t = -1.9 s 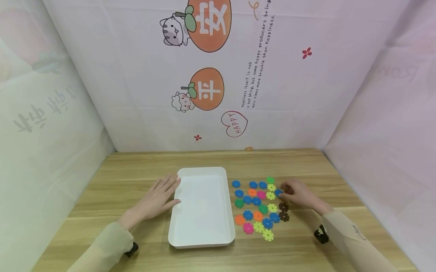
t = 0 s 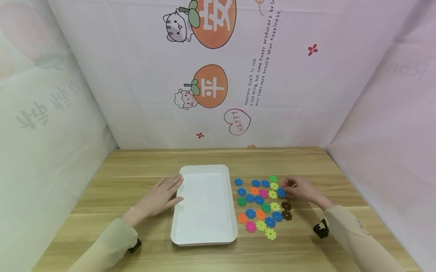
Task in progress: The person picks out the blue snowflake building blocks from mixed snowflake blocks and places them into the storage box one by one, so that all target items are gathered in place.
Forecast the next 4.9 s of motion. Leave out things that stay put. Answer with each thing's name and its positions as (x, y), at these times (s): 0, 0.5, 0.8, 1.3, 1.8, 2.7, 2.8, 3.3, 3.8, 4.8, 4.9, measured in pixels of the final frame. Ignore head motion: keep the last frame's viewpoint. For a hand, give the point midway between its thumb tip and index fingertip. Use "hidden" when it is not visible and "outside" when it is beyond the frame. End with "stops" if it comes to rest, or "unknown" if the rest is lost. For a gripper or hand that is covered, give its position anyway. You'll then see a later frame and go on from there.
blue snowflake block: (282, 193) (266, 191) (254, 194) (231, 198) (208, 210) (193, 224) stops
right hand: (287, 190) (272, 188) (261, 190) (238, 194) (214, 206) (199, 219) (199, 220) (202, 220) (221, 204) (277, 217) (281, 220)

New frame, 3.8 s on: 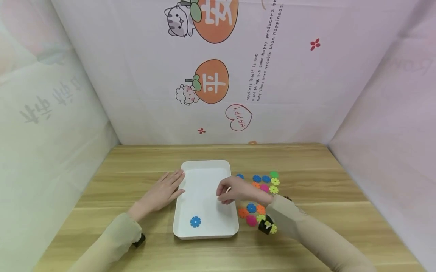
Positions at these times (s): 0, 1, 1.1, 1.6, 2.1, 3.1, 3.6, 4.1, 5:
blue snowflake block: (277, 210) (277, 210) (277, 210) (277, 210) (276, 211) (276, 207) (257, 197) (231, 196) (199, 205)
right hand: (223, 199) (278, 212) (281, 215) (288, 215) (283, 214) (284, 205) (264, 195) (239, 193) (206, 202)

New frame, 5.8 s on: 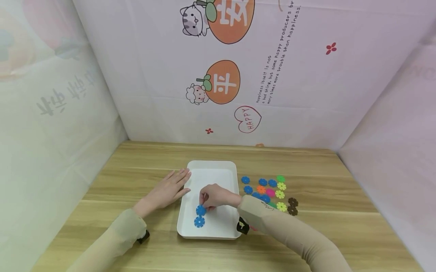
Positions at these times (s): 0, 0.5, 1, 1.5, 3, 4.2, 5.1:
blue snowflake block: (276, 221) (276, 221) (276, 221) (276, 221) (275, 223) (275, 219) (235, 197)
right hand: (207, 206) (206, 206) (209, 202) (236, 194) (282, 223) (281, 216) (241, 194)

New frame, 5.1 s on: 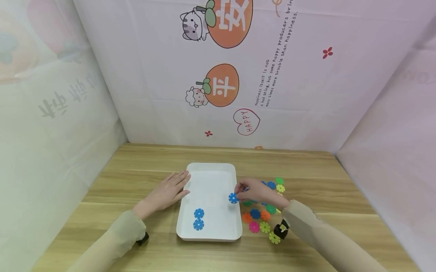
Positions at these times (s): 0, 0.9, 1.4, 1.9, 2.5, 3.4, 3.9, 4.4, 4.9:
blue snowflake block: (234, 198) (202, 200) (199, 203) stops
right hand: (240, 195) (208, 197) (205, 199) (206, 200) (212, 194) (256, 198) (262, 212) (261, 215) (263, 212)

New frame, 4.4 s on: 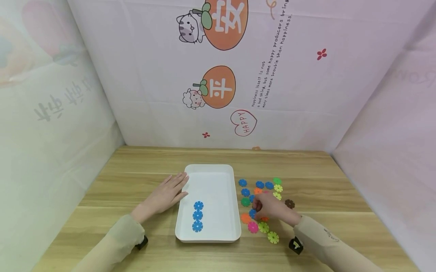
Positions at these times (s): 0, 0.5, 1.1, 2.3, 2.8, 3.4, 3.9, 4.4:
blue snowflake block: (253, 214) (255, 213) (248, 198) (202, 194) (199, 195) stops
right hand: (259, 215) (261, 212) (253, 195) (207, 191) (205, 191) (204, 191) (221, 186) (253, 190)

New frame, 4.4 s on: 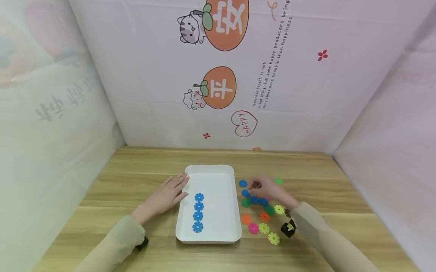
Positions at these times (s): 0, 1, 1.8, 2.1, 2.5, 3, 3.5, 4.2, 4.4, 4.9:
blue snowflake block: (263, 202) (263, 202) (261, 201) (263, 203) (254, 194) (229, 184) (208, 186) (201, 188) stops
right hand: (253, 191) (271, 204) (269, 204) (269, 201) (261, 192) (236, 183) (216, 184) (207, 185) (206, 186) (209, 183)

